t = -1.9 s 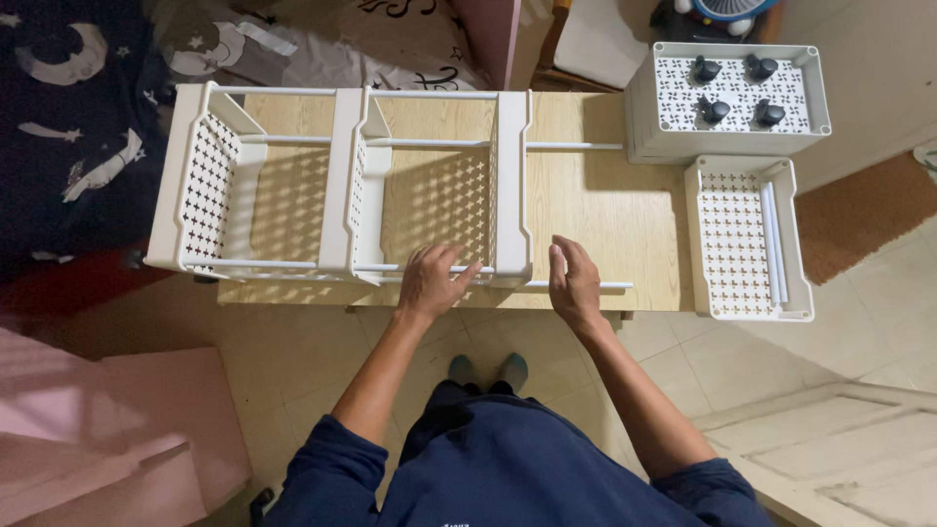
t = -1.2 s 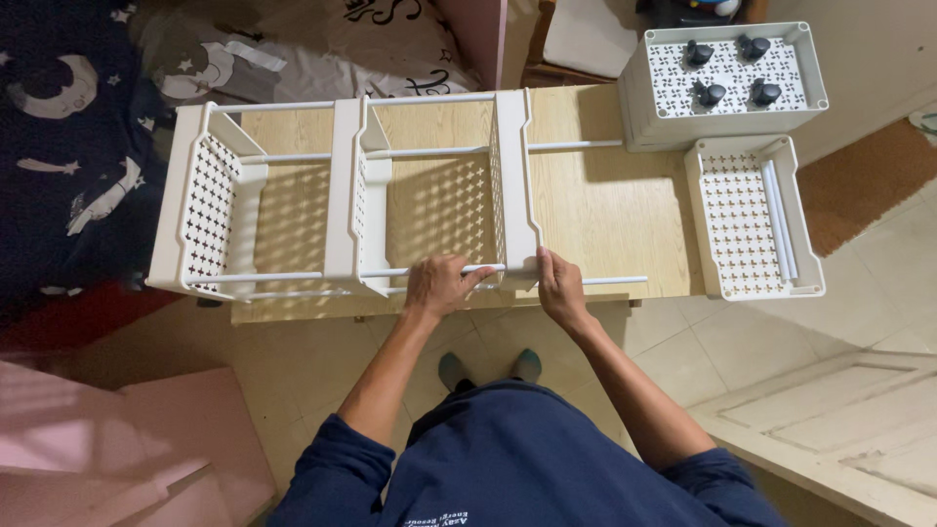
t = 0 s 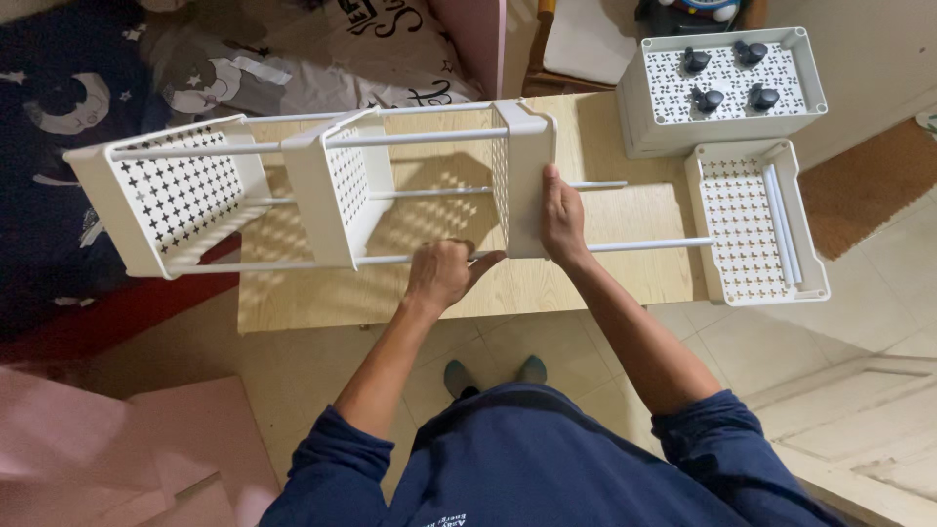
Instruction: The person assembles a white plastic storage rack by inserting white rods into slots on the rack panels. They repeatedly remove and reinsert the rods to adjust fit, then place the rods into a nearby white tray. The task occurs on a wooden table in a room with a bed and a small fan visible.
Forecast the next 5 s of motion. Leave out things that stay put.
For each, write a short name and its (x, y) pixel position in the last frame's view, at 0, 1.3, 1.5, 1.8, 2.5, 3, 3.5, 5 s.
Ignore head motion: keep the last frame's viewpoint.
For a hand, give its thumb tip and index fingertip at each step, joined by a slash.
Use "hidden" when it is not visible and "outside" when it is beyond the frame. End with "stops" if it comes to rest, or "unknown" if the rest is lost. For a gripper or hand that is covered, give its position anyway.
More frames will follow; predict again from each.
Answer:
white plastic storage rack: (325, 190) (325, 158) stops
white rod: (634, 244) (643, 167) stops
white rod: (583, 186) (576, 229) stops
left hand: (504, 257)/(462, 272) (530, 185)/(499, 186) (533, 183)/(504, 184) (533, 184)/(500, 192) (532, 188)/(498, 198) (529, 185)/(494, 197) (530, 181)/(496, 192) (528, 187)/(490, 199)
right hand: (554, 170)/(530, 199) (538, 88)/(521, 117) (541, 103)/(540, 142) (555, 156)/(583, 196) (570, 187)/(601, 188) (566, 166)/(576, 180) (566, 173)/(602, 192) (572, 180)/(601, 178)

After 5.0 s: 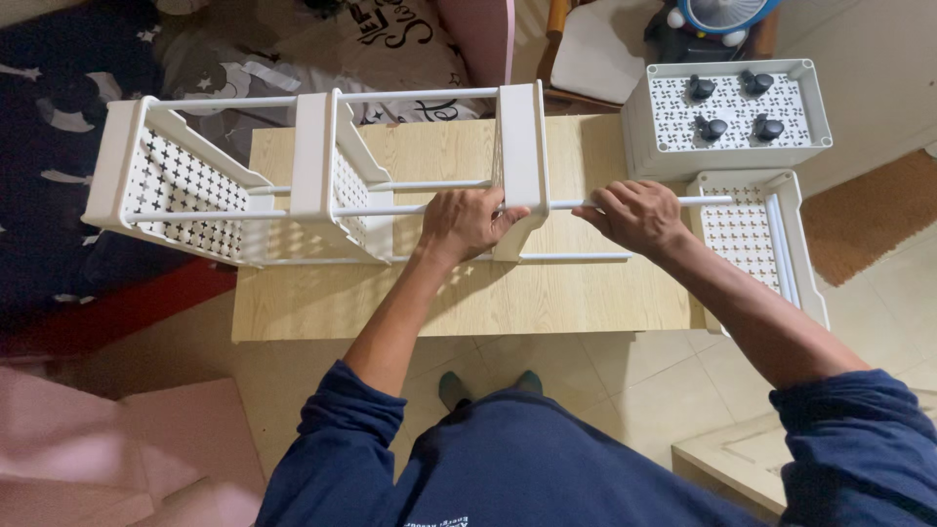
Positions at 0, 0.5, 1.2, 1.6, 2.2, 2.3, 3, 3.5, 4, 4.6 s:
right hand: (571, 208)/(600, 207) (576, 197)/(615, 224) (582, 213)/(605, 210) (583, 195)/(618, 230) (583, 209)/(609, 209) (586, 211)/(613, 209) (592, 205)/(613, 220) (591, 209)/(609, 205) (579, 202)/(612, 225) (590, 208)/(596, 199)

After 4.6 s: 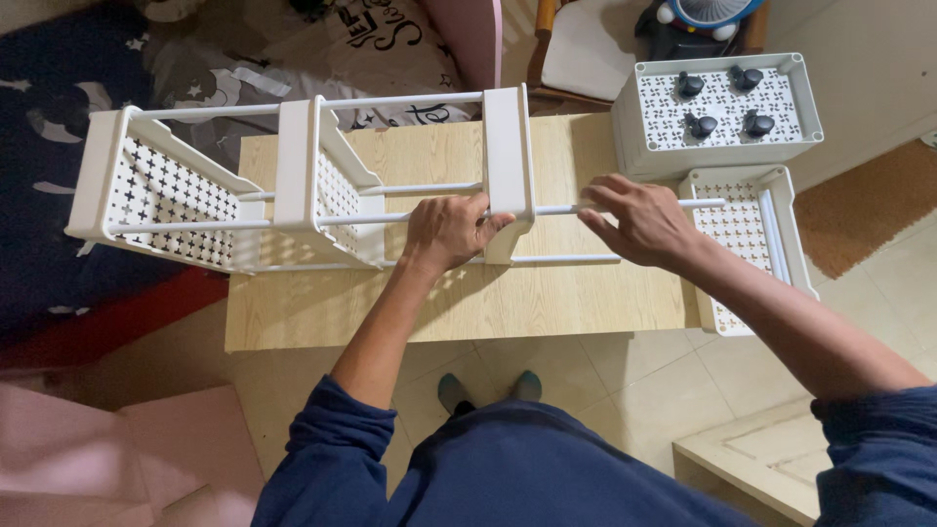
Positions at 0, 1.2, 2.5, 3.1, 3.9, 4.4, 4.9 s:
right hand: (584, 216)/(590, 206) (597, 180)/(601, 220) (599, 212)/(623, 229) (597, 187)/(611, 228) (599, 215)/(601, 213) (598, 213)/(610, 223) (592, 207)/(591, 212)

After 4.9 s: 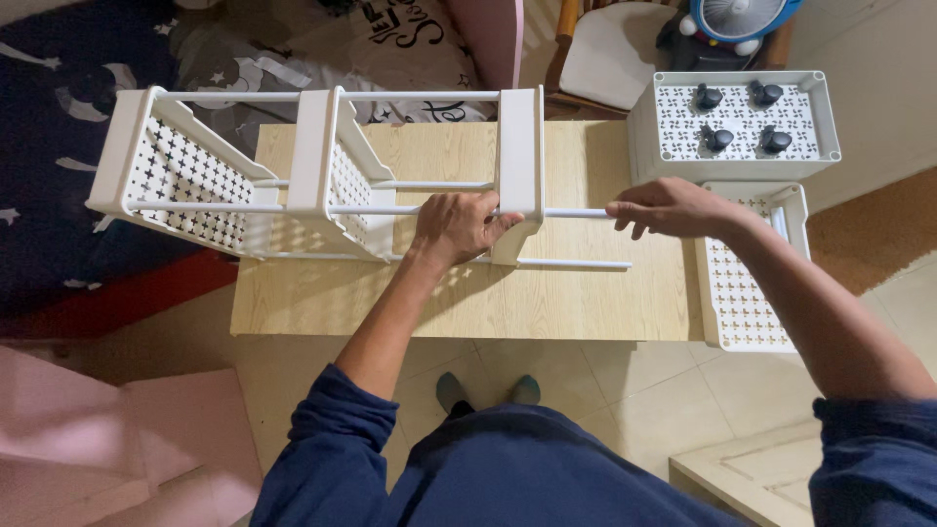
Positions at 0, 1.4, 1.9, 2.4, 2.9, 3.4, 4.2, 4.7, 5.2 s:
white rod: (638, 214) (611, 227) (627, 258) (667, 281) (730, 309) (770, 278) (771, 271) (787, 276) (790, 275)
left hand: (522, 218)/(483, 225) (579, 246)/(569, 230) (615, 232)/(620, 237) (667, 258)/(651, 236) (726, 267)/(715, 260) (751, 263)/(743, 251) (754, 258)/(747, 250) (768, 265)/(758, 253) (751, 314)/(743, 298)
right hand: (610, 211)/(608, 216) (635, 250)/(623, 245) (642, 310)/(641, 296) (667, 343)/(674, 336) (734, 354)/(739, 346) (778, 329)/(780, 323) (775, 313)/(777, 311) (780, 317)/(787, 312) (779, 344)/(785, 330)

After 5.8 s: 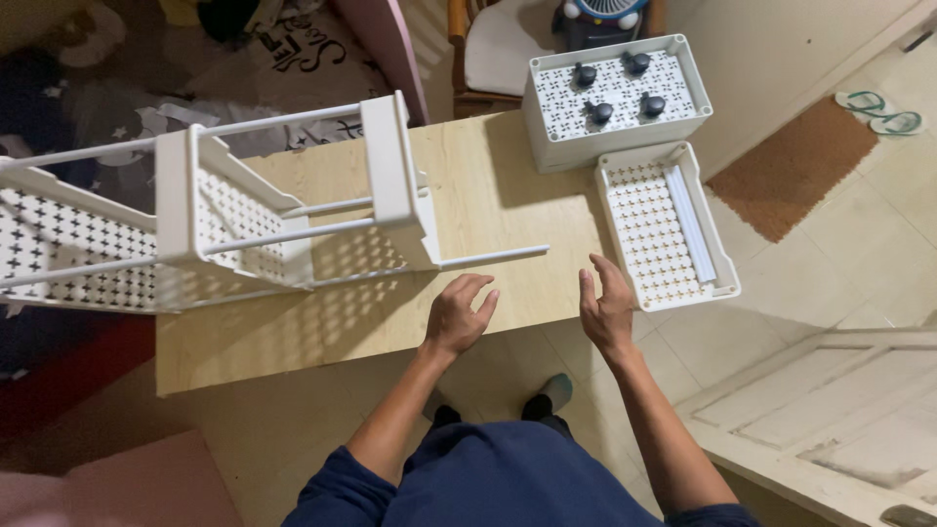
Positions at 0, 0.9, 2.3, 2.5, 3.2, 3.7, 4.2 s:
white plastic storage rack: (202, 217) (202, 217) (262, 210) (264, 199) (286, 196) (296, 221) (293, 222)
white rod: (495, 256) (495, 256) (519, 263) (517, 256) (533, 257) stops
left hand: (495, 293)/(490, 279) (345, 239)/(333, 222) (361, 202)/(348, 178) (382, 234)/(379, 218) (403, 260)/(392, 279) (407, 257)/(391, 277) (403, 254)/(387, 236)
right hand: (585, 271)/(594, 256) (444, 218)/(445, 202) (405, 135)/(410, 156) (400, 122)/(409, 142) (410, 141)/(422, 159) (411, 147)/(419, 166) (414, 169)/(425, 180)

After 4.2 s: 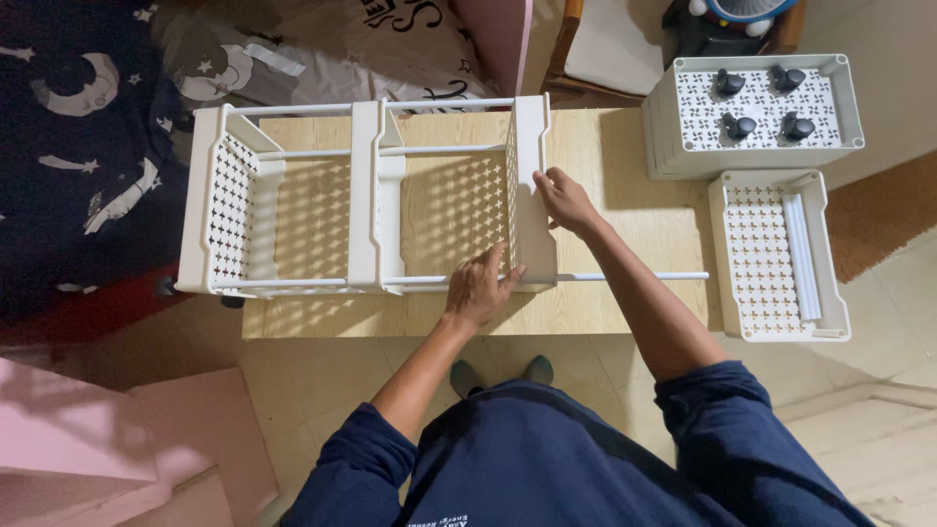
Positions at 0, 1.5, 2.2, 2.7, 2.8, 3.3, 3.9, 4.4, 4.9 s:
left hand: (523, 266)/(504, 242) (546, 277)/(510, 285) stops
right hand: (538, 175)/(542, 186) (580, 261)/(598, 292) (585, 281)/(602, 279) (587, 267)/(613, 292) (587, 269)/(614, 293) (592, 283)/(608, 281) (579, 273)/(605, 293) (584, 283)/(593, 279) (573, 271)/(596, 293)

